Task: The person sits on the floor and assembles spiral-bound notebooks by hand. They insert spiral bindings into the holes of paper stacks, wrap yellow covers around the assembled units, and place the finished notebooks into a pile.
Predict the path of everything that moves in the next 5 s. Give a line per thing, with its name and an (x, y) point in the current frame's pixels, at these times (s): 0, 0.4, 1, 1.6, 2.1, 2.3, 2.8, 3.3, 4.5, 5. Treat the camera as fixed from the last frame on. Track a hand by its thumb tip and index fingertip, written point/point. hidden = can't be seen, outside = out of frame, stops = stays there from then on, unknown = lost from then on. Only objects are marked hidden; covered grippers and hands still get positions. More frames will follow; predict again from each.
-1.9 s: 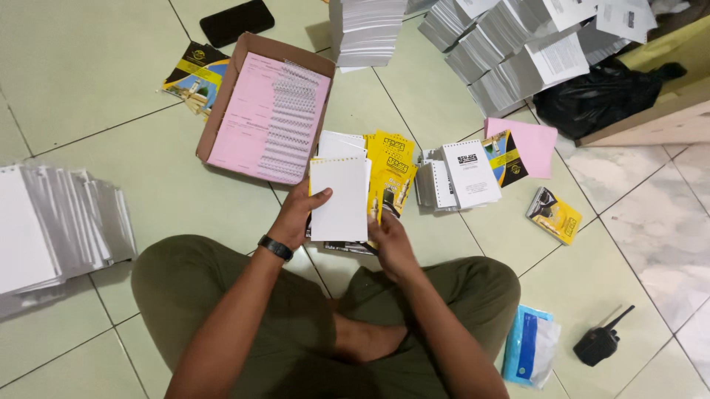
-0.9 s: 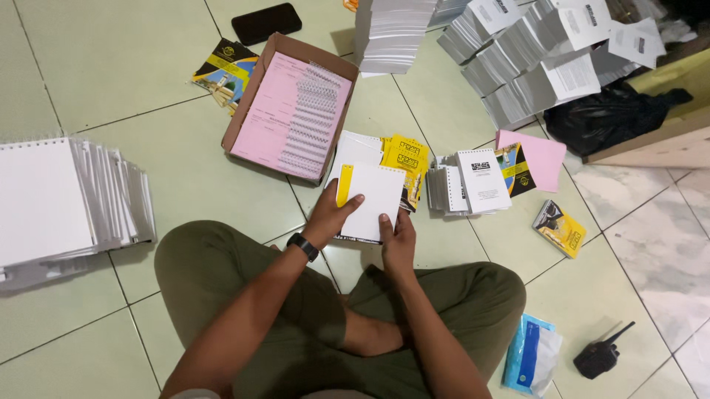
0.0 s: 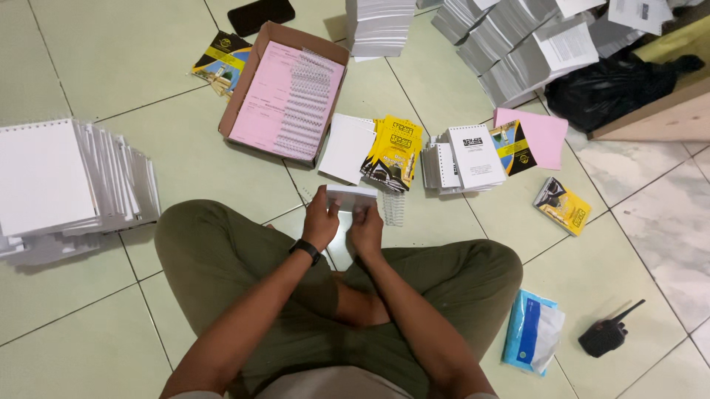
white punched paper stack: (351, 198) (349, 199) (298, 136) (308, 157) (346, 200) (348, 211) (346, 218) (345, 222) (343, 226) (338, 226)
wire spiral binding: hidden hidden (313, 223) (317, 208) (370, 163) (374, 167) (376, 183) (375, 190) (369, 202) (364, 198)
left hand: (337, 203)/(335, 189) (340, 202)/(330, 192) (299, 141)/(271, 121) (306, 160)/(301, 144) (350, 204)/(353, 186) (360, 211)/(357, 185) (351, 219)/(356, 196) (350, 225)/(363, 201) (344, 230)/(361, 203) (343, 227)/(359, 199)
right hand: (361, 210)/(361, 213) (357, 216)/(358, 212) (380, 223)/(398, 218) (323, 235)/(325, 226) (379, 189)/(383, 175) (371, 188)/(375, 177) (370, 196)/(376, 190) (367, 206)/(376, 197) (360, 196)/(359, 198) (361, 198)/(364, 199)

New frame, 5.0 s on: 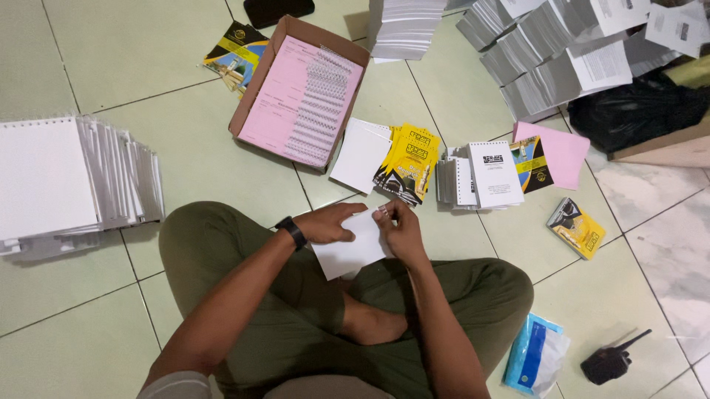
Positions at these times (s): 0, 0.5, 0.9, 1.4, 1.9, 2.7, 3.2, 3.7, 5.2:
white punched paper stack: (351, 244) (348, 239) (348, 241) (347, 237) (348, 235) (347, 231) (347, 231) (351, 241) (357, 225)
wire spiral binding: (384, 224) (385, 221) (382, 221) (381, 216) (379, 215) (376, 208) (377, 208) (384, 221) (382, 203)
left hand: (356, 245)/(374, 216) (357, 247)/(369, 215) (355, 246)/(374, 216) (354, 239)/(370, 211) (353, 239)/(370, 209) (354, 234)/(367, 203) (353, 234)/(366, 204) (360, 247)/(374, 215) (356, 227)/(369, 202)
right hand: (377, 217)/(380, 217) (379, 218)/(383, 225) (377, 221)/(385, 231) (377, 220)/(382, 226) (381, 228)/(389, 235) (383, 221)/(386, 225) (378, 226)/(385, 223) (381, 225)/(386, 220) (390, 225)/(399, 218)

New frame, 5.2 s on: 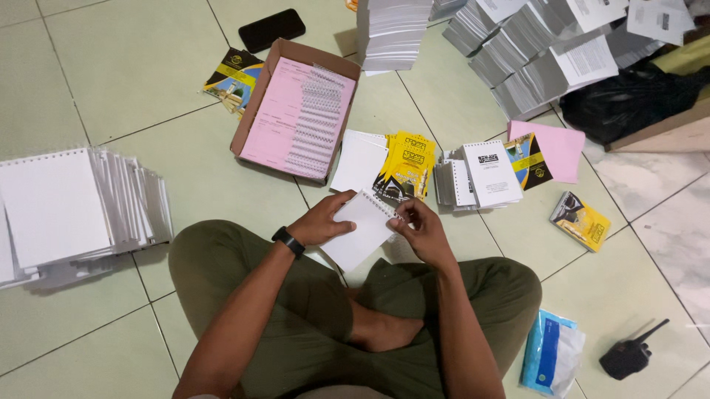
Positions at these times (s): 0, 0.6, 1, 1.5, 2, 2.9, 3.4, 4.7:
white punched paper stack: (358, 231) (358, 235) (358, 238) (359, 241) (362, 241) (360, 239) (376, 224) (158, 251)
wire spiral binding: (379, 206) (385, 208) (383, 210) (384, 213) (389, 212) (392, 215) (385, 230) (148, 200)
left hand: (357, 232)/(368, 207) (363, 236)/(376, 209) (363, 239)/(374, 211) (366, 242)/(379, 214) (367, 242)/(380, 212) (360, 237)/(373, 210) (356, 225)/(374, 221) (156, 272)/(119, 243)
right hand: (391, 228)/(399, 220) (385, 223)/(387, 211) (386, 223)/(389, 215) (382, 222)/(381, 215) (385, 222)/(390, 218) (377, 223)/(383, 216) (387, 231)/(391, 224) (195, 250)/(209, 206)

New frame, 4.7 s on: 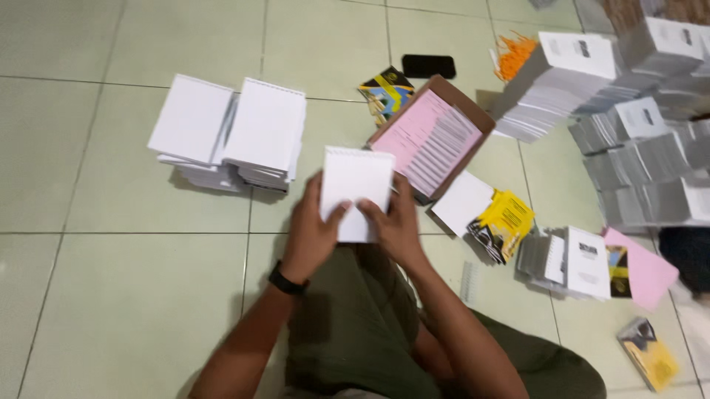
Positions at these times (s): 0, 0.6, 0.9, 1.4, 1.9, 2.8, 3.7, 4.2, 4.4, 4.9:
white punched paper stack: (356, 193) (270, 118) (265, 115) hidden hidden (258, 121) stops
white punched paper stack: (588, 263) (588, 263) (588, 263) (585, 263) (584, 261) (470, 236) (459, 241) (451, 231) (448, 232) (453, 244)
wire spiral binding: (359, 153) (273, 78) hidden hidden hidden hidden hidden hidden hidden hidden
left hand: (350, 207)/(326, 175) (274, 138)/(265, 105) (297, 148)/(280, 140) unknown
right hand: (364, 207)/(384, 178) (278, 143)/(306, 123) (453, 215)/(465, 202) (578, 282)/(605, 272) (568, 278)/(611, 281) (468, 256)/(476, 244) (459, 260)/(463, 260) (486, 261)/(505, 238) (500, 257)/(500, 246) (514, 260)/(513, 245)

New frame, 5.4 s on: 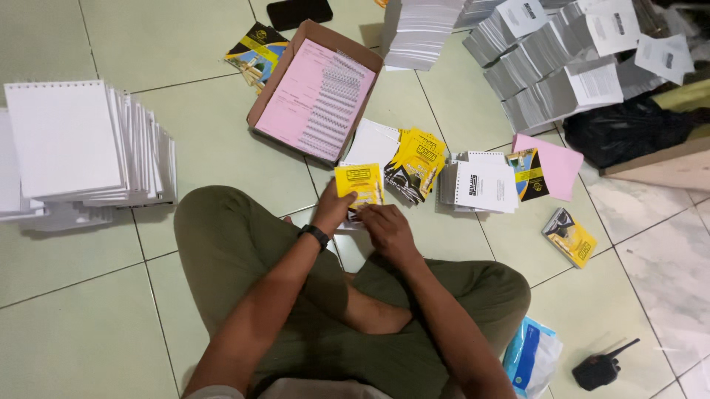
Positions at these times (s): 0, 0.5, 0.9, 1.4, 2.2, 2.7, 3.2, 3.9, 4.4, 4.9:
white punched paper stack: (358, 202) (341, 185) (342, 182) (329, 182) (334, 189) (368, 196) (358, 201) (361, 201) (367, 204) (330, 144)
yellow notebook cover: (359, 193) (342, 181) (343, 179) (331, 178) (334, 185) hidden hidden hidden hidden hidden
white back cover sheet: (372, 145) (372, 145) (372, 145) (369, 144) (362, 157) (369, 193) hidden hidden hidden hidden
wire spiral binding: (400, 233) (400, 233) (400, 233) (400, 233) (400, 233) (400, 233) (400, 233) (400, 233) (392, 225) (384, 218)
left hand: (362, 197)/(357, 185) (339, 183)/(332, 170) (339, 180)/(330, 167) (327, 181)/(318, 171) (327, 174)/(328, 171) (365, 202)/(357, 182) (351, 209)/(347, 196) (349, 208)/(346, 199) (359, 209)/(353, 201) (326, 149)/(320, 140)
right hand: (365, 225)/(357, 220) (397, 200)/(400, 181) (397, 200)/(395, 178) (378, 176)/(373, 165) (378, 186)/(369, 177) (377, 212)/(383, 196) (372, 216)/(369, 216) (371, 216)/(371, 214) (376, 220)/(377, 217) (385, 234)/(394, 220)

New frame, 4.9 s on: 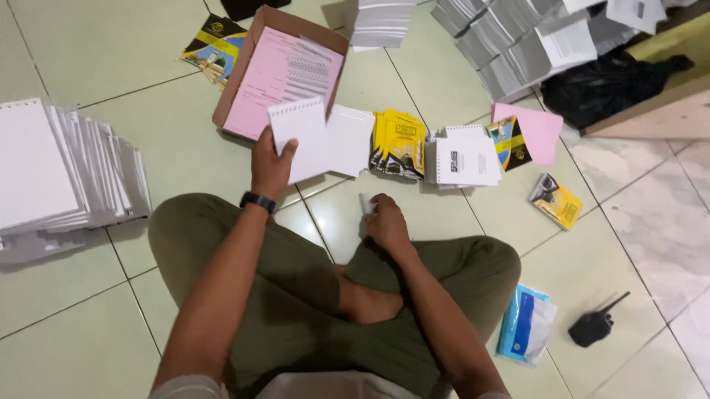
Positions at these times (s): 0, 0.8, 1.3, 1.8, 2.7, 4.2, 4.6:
white punched paper stack: (300, 140) (274, 131) (276, 144) (304, 153) (347, 180) (335, 171) (343, 181)
wire spiral binding: (367, 207) (386, 195) (340, 229) (339, 215) (377, 208) (361, 203) (370, 197)
left hand: (297, 145)/(289, 137) (270, 140)/(261, 138) (273, 142)/(260, 134) (300, 154)/(296, 146) (340, 180)/(345, 171) (327, 177)/(335, 165) (335, 181)/(344, 168)
right hand: (370, 224)/(378, 208) (374, 206)/(388, 188) (352, 238)/(376, 211) (347, 223)/(351, 217) (367, 210)/(372, 202) (366, 209)/(364, 198) (365, 219)/(369, 196)

